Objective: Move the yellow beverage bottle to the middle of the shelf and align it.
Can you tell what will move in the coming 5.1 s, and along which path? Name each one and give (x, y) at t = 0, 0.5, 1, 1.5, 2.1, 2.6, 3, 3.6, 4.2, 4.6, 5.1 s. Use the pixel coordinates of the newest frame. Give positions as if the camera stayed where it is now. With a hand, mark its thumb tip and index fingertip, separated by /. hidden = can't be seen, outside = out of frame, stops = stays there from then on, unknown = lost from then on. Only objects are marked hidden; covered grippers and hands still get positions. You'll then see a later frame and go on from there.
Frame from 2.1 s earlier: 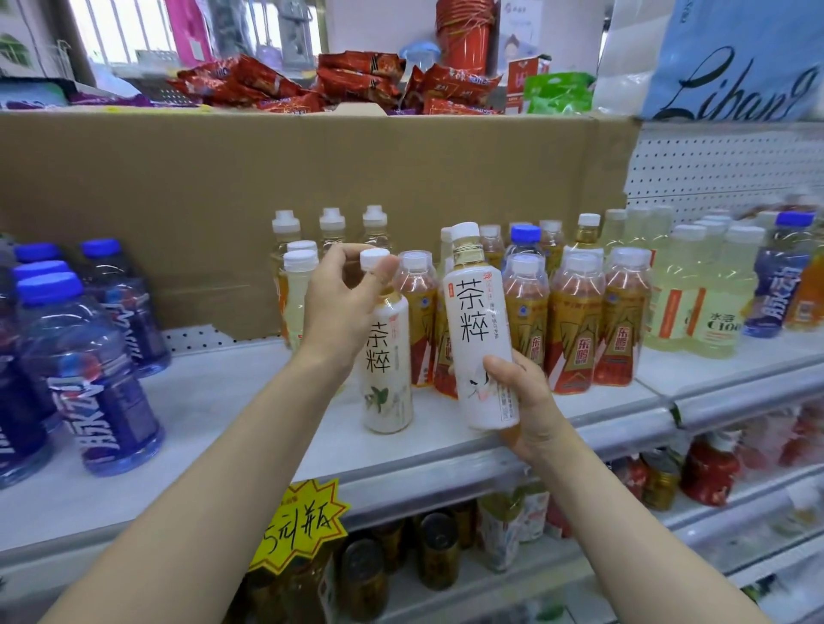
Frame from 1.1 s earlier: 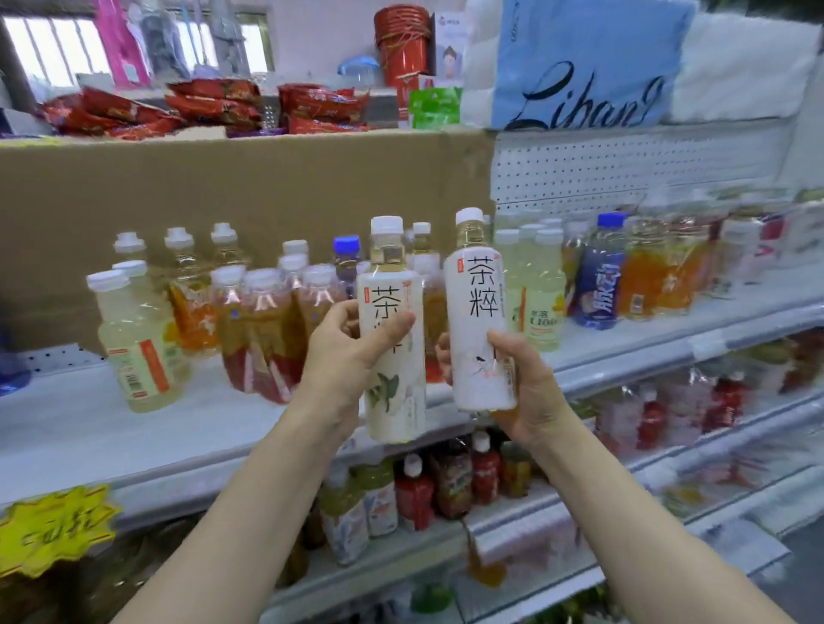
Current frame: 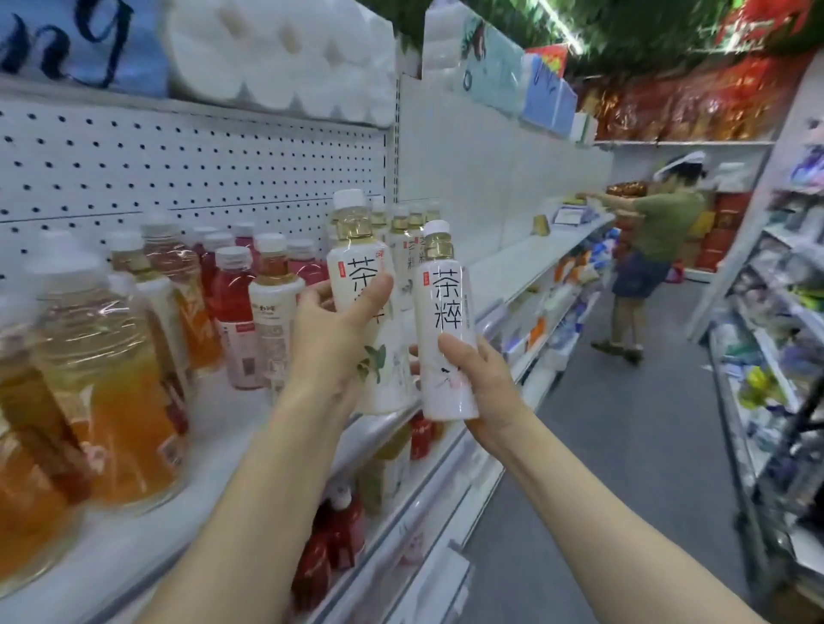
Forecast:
white tea bottle with green leaf label: (368, 315) (428, 278) (432, 267) stops
white tea bottle with pink flower label: (445, 328) (478, 255) (453, 259) (466, 256) stops
white tea bottle with pink flower label: (274, 315) (274, 315) (274, 315) (274, 315) (281, 326) (371, 298) (380, 286) (383, 285) (381, 284) (361, 298) (362, 300)
red vitamin water bottle with pink label: (239, 319) (239, 319) (239, 319) (239, 319) (239, 319) (239, 319) (291, 303) (352, 279) stops
left hand: (391, 277)/(361, 277) (450, 262)/(425, 255) (449, 259)/(423, 250) (416, 248)/(395, 241) (316, 333)/(270, 333) (396, 320)/(350, 318) (325, 310)/(298, 323) (299, 304)/(251, 302) (290, 299)/(245, 300) (285, 278)/(238, 270) (208, 220)/(132, 204)
right hand: (432, 341)/(428, 330) (471, 266)/(469, 260) (450, 275)/(447, 261) (468, 226)/(478, 210) (335, 293)/(331, 261) (375, 299)/(362, 270) (375, 287)/(369, 261) (382, 285)/(371, 268) (382, 285)/(368, 275) (373, 307)/(346, 297) (371, 308)/(348, 294)

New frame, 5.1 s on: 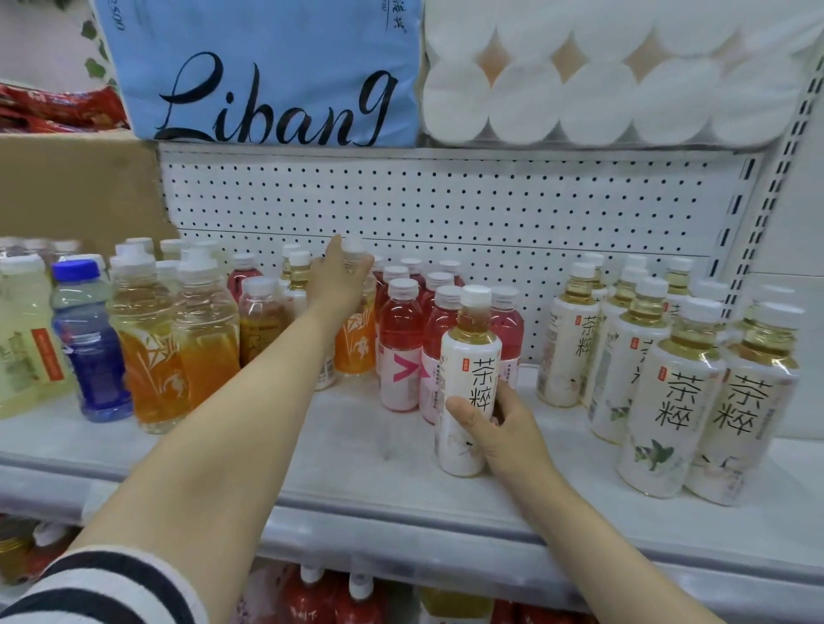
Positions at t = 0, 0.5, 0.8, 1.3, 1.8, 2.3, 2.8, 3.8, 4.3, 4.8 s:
white tea bottle with pink flower label: (467, 389) (468, 386) (469, 386) (468, 385) (353, 381) outside outside outside outside outside
orange sports drink bottle: (355, 315) (360, 340) (376, 404) (381, 382) (9, 398) outside outside outside outside outside
left hand: (373, 253)/(336, 232) (370, 256)/(327, 242) (389, 273)/(345, 264) (391, 408)/(369, 374) (216, 396)/(214, 355) outside outside outside outside outside
right hand: (449, 404)/(461, 372) (447, 399)/(463, 372) (447, 399)/(460, 375) (452, 413)/(463, 376) (334, 417)/(357, 373) outside outside outside outside outside

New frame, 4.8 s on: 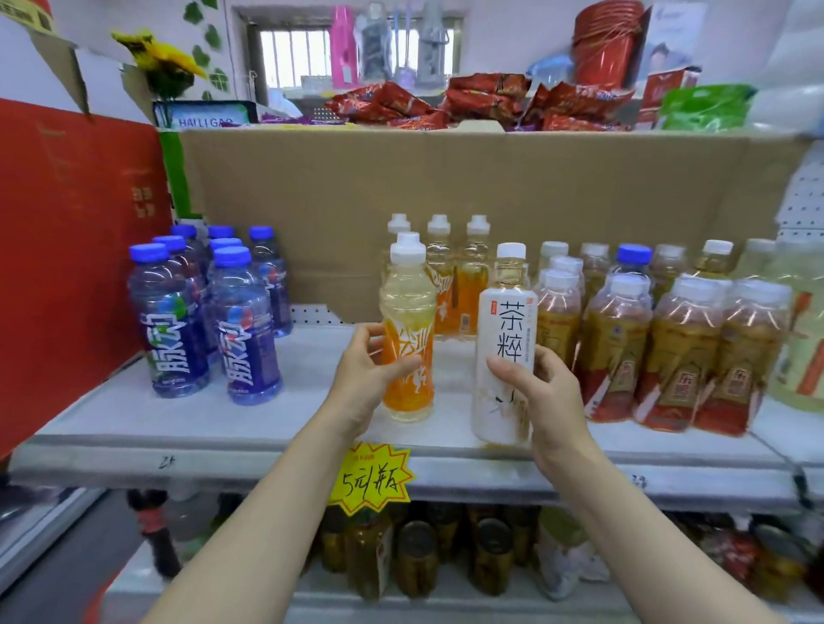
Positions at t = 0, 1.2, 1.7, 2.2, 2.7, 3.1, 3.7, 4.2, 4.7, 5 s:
white tea bottle with pink flower label: (505, 354) (696, 369) (681, 366) (718, 370) outside outside outside outside outside outside
orange sports drink bottle: (408, 329) (458, 287) stops
amber energy drink bottle with clear cap: (614, 347) (614, 347) (579, 341) (549, 347) (531, 336) stops
amber energy drink bottle with clear cap: (680, 355) (680, 355) (680, 355) (680, 355) (623, 348) (674, 348) (587, 342) (559, 338) stops
amber energy drink bottle with clear cap: (740, 358) (740, 358) (740, 358) (740, 358) (740, 358) (740, 358) (740, 358) (703, 333) (711, 325) (682, 315)
amber energy drink bottle with clear cap: (740, 354) (740, 354) (740, 354) (740, 354) (740, 354) (740, 354) (740, 354) (748, 351) (760, 341) (734, 329)
left hand: (421, 361)/(398, 335) (492, 305)/(456, 290) (586, 312)/(556, 264) (563, 316)/(542, 262) (595, 299)/(565, 250) (655, 328)/(646, 273) (584, 318)/(573, 269) (790, 383)/(725, 299) (776, 367)/(727, 290) (743, 357)/(695, 292)
right hand: (491, 363)/(505, 346) (673, 380)/(692, 363) (665, 378)/(687, 357) (700, 392)/(720, 366) (811, 360)/(819, 341) outside outside/(817, 351) outside outside/(818, 351) outside

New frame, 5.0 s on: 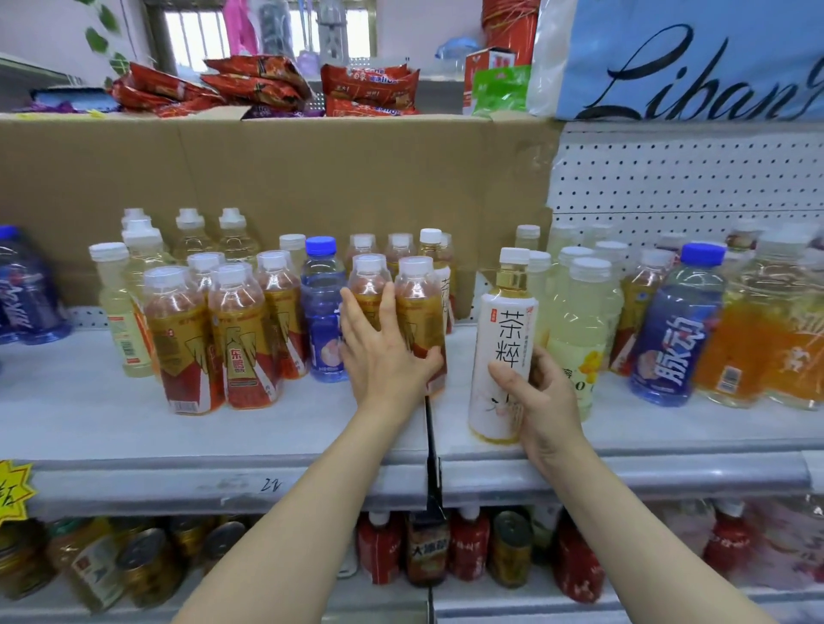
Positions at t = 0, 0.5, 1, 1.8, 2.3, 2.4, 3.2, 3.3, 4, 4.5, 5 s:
white tea bottle with pink flower label: (502, 354) (501, 355) (502, 355) (500, 353) (612, 335) (708, 348) outside outside outside outside outside
white tea bottle with pink flower label: (435, 277) (435, 277) (448, 301) (416, 335) (514, 340) (604, 345) outside outside outside stops
amber energy drink bottle with clear cap: (420, 322) (396, 306) (396, 306) (396, 306) (396, 306) (396, 306) hidden hidden hidden hidden hidden
left hand: (439, 349)/(387, 285) (427, 282)/(400, 237) (470, 248)/(461, 228) (443, 299)/(431, 269) (539, 331)/(505, 271) (646, 335)/(601, 285) outside outside outside outside outside
right hand: (488, 370)/(501, 342) (488, 370)/(501, 342) (491, 367)/(501, 343) (487, 363)/(508, 342) (602, 352)/(604, 332) (696, 362)/(693, 343) outside outside outside outside outside

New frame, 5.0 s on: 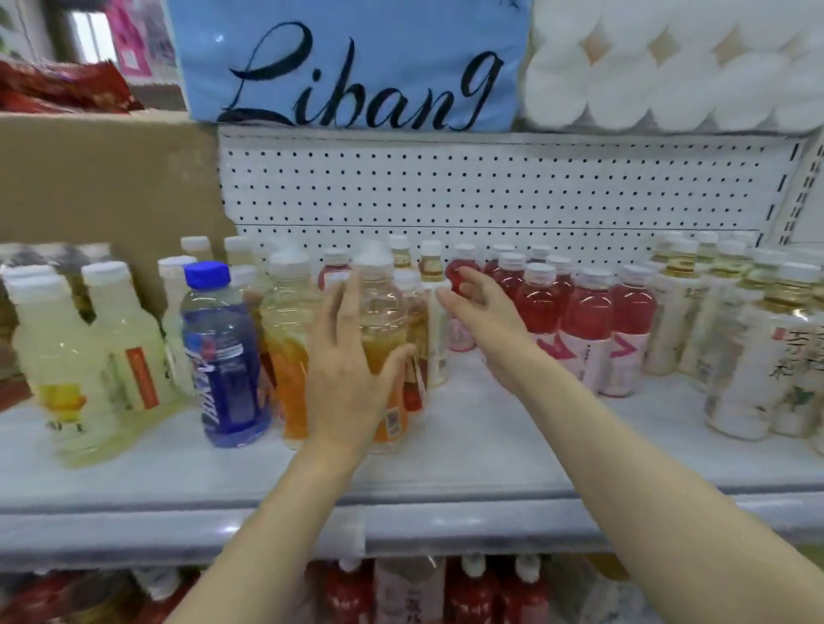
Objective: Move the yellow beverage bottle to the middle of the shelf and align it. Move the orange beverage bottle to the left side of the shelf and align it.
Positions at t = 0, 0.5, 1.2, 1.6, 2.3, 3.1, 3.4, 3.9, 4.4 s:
white tea bottle with green leaf label: (434, 315) (445, 319) (497, 365) (504, 364) (607, 363) (746, 366) (738, 411) stops
orange sports drink bottle: (382, 341) (382, 341) (368, 342) (361, 348) (360, 346) (359, 345) (366, 348) (382, 356) (406, 353)
left hand: (408, 339)/(349, 273) (394, 344)/(342, 273) (399, 365)/(331, 317) (390, 374)/(344, 345) (389, 375)/(350, 350) (390, 375)/(349, 354) (399, 377)/(348, 348) (301, 377)/(262, 368) (324, 367)/(275, 346)
right hand: (433, 291)/(456, 267) (433, 292)/(457, 275) (500, 340)/(491, 301) (497, 366)/(482, 330) (582, 351)/(580, 314) (678, 348)/(699, 319) (652, 307)/(720, 269) (366, 414)/(386, 363) (402, 404)/(405, 359)

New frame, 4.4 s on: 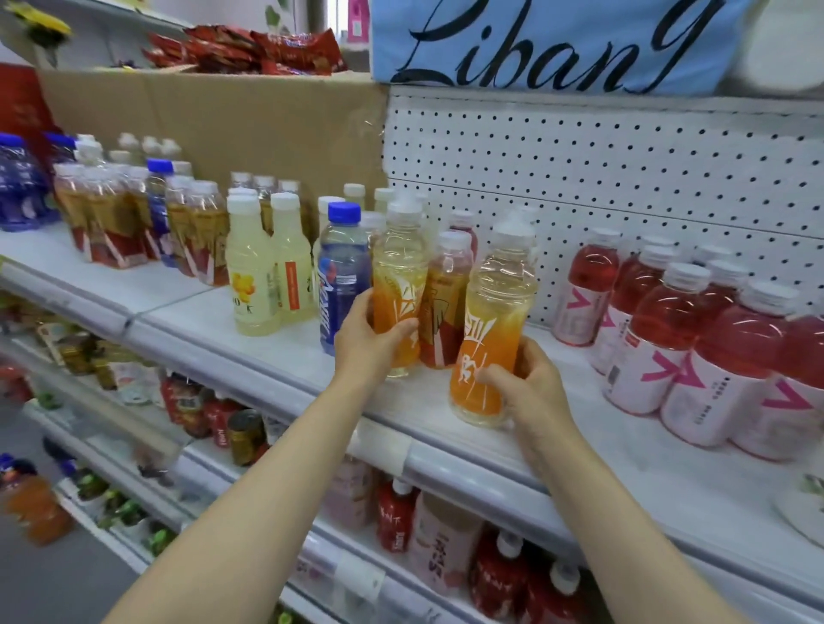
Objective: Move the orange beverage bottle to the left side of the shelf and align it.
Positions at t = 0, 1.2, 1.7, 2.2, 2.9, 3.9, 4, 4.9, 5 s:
orange sports drink bottle: (493, 324) outside outside outside outside outside outside (51, 178) (18, 161)
orange sports drink bottle: (399, 288) outside outside (7, 171) outside stops
pale yellow C100 bottle: hidden (96, 196) (96, 196) (96, 196) (76, 194) outside outside (23, 212) (20, 211)
left hand: (415, 315)/(382, 287) outside outside (77, 203)/(87, 193) (74, 159)/(78, 148) outside outside (66, 173)/(63, 161) (37, 156)/(34, 138)
right hand: (473, 369)/(491, 330) outside/(28, 224) outside/(14, 194) (11, 211)/(54, 206) (1, 210)/(48, 209) outside/(4, 171) outside/(7, 175) outside/(38, 193) outside/(35, 192)

